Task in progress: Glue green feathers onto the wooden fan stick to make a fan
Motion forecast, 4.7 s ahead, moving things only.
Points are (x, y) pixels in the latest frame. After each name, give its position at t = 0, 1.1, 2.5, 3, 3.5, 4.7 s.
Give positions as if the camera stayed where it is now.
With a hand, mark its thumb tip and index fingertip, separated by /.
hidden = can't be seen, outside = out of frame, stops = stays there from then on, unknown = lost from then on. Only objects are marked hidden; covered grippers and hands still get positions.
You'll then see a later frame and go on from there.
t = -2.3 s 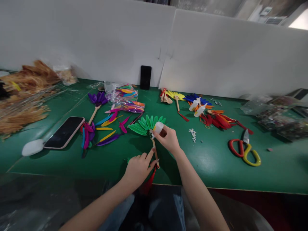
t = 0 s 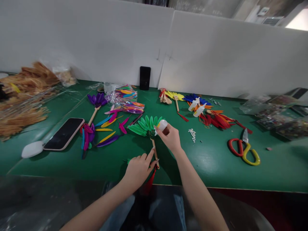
small white glue bottle: (161, 126) (160, 128) (166, 128) (165, 128) (162, 130) (171, 126)
right hand: (156, 129)/(159, 130) (154, 130)/(160, 134) (160, 128)/(162, 130) (160, 129)/(162, 130) (156, 133)/(159, 133) (167, 124)/(166, 127)

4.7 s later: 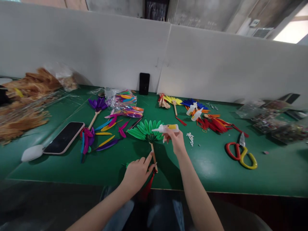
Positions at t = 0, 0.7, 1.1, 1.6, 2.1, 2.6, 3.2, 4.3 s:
small white glue bottle: (169, 129) (181, 125) (181, 119) (172, 119) stops
green feather: (125, 166) (126, 164) (126, 163) (125, 163) (125, 163) (154, 137) (161, 134) (175, 125)
left hand: (152, 164)/(152, 152) (151, 163)/(152, 151) (152, 163)/(152, 151) (151, 162)/(152, 150) (151, 162)/(151, 150) (161, 121)/(171, 123) (168, 130)/(164, 132) (143, 136)/(146, 132)
right hand: (165, 127)/(164, 131) (183, 126)/(178, 124) (176, 120)/(176, 117) (167, 123)/(170, 120) (168, 124)/(178, 116) (154, 153)/(152, 151) (157, 138)/(159, 142) (174, 124)/(172, 127)

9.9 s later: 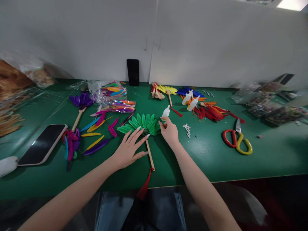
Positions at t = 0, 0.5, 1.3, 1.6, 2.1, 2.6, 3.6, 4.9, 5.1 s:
right hand: (160, 123)/(160, 119) (162, 122)/(163, 120) (167, 120)/(166, 122) (167, 121)/(166, 122) (169, 119)/(167, 120) (170, 120)/(168, 119) (173, 120)/(170, 118) (148, 133)/(138, 146) (156, 142)/(138, 142)

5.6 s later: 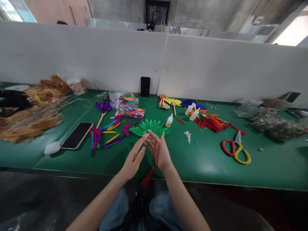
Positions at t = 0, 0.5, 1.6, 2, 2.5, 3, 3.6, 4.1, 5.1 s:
left hand: (145, 148)/(147, 137) (111, 147)/(112, 146) (114, 142)/(115, 141) (104, 146)/(105, 144) (110, 153)/(112, 152) (119, 159)/(120, 162) (106, 179)/(109, 182) (105, 176)/(109, 179) (108, 166)/(111, 170)
right hand: (163, 133)/(149, 131) (180, 144)/(180, 140) (198, 141)/(200, 138) (177, 141)/(178, 136) (135, 138)/(132, 134) (130, 139)/(128, 137) (93, 154)/(98, 145) (93, 150)/(98, 143) (102, 140)/(103, 139)

